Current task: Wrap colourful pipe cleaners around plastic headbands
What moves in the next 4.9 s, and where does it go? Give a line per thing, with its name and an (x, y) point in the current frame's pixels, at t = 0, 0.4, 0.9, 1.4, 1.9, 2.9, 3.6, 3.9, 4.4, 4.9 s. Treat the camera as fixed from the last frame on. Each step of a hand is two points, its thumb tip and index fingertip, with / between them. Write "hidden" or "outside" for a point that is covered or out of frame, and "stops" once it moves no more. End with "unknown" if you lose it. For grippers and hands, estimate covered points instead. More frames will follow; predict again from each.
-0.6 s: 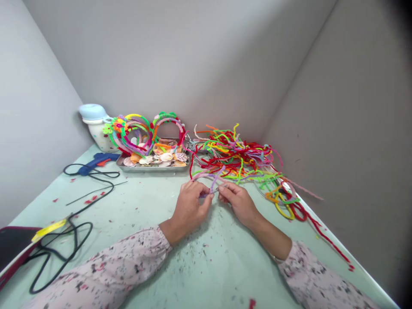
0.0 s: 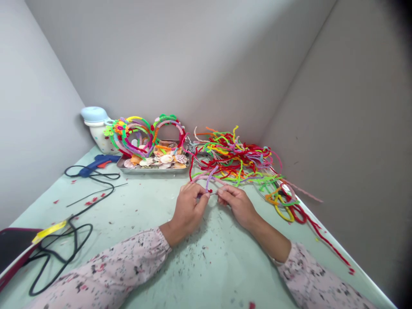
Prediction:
left hand: (207, 193)/(207, 199) (206, 192)/(205, 199) (208, 193)/(207, 197) (208, 192)/(209, 194) (205, 190)/(205, 195) (207, 192)/(206, 196) (206, 192)/(204, 200) (207, 193)/(205, 201) (210, 194)/(209, 191) (212, 195)/(212, 193)

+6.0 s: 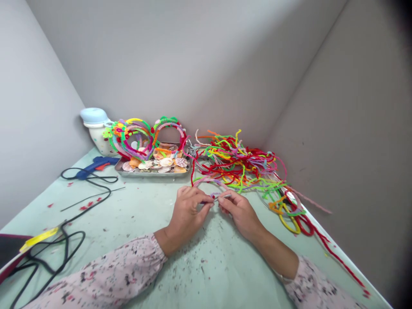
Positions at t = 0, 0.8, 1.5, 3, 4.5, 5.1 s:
light purple pipe cleaner: (214, 195) (214, 199) (215, 206) (217, 217) (220, 213) (223, 213)
right hand: (219, 197)/(219, 201) (220, 197)/(219, 201) (219, 198)/(218, 200) (218, 199)/(216, 201) (221, 195)/(217, 197) (219, 196)/(220, 211)

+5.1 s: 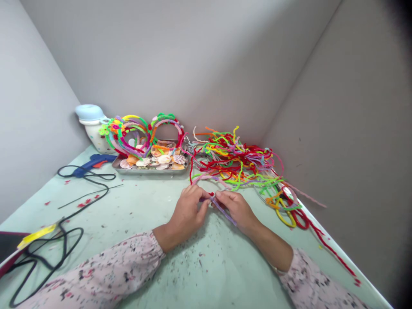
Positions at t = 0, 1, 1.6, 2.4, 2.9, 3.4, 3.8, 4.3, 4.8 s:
light purple pipe cleaner: (220, 209) (218, 208) (218, 204) (215, 200) (214, 195) (208, 191) (209, 191) (208, 188) (205, 190)
right hand: (217, 191)/(218, 206) (216, 192)/(218, 202) (217, 193)/(218, 197) (216, 193)/(216, 199) stops

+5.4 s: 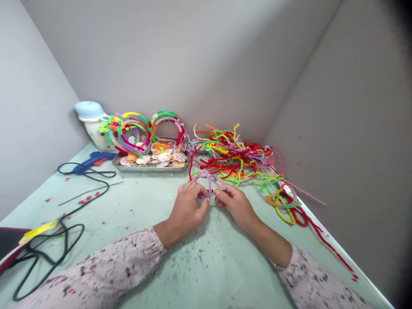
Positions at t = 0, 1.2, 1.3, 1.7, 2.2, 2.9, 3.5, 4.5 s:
light purple pipe cleaner: (210, 188) (211, 186) (211, 186) (210, 186) (208, 187) (207, 187) (205, 193) (204, 195)
left hand: (207, 198)/(207, 198) (208, 197)/(212, 196) stops

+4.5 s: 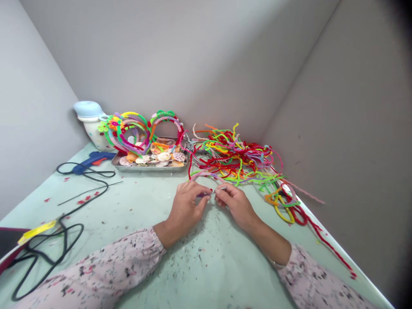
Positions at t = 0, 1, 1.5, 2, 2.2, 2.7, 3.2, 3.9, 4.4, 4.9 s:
light purple pipe cleaner: (203, 194) (202, 194) (201, 194) (202, 194) (203, 194) (208, 197) (208, 197) (209, 198) (209, 199) (210, 205)

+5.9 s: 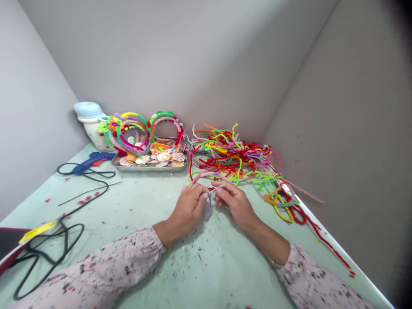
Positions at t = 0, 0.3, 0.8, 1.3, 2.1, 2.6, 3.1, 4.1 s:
light purple pipe cleaner: (209, 205) (209, 204) (208, 204) (208, 202) (211, 203) (212, 202) (211, 198) (209, 196)

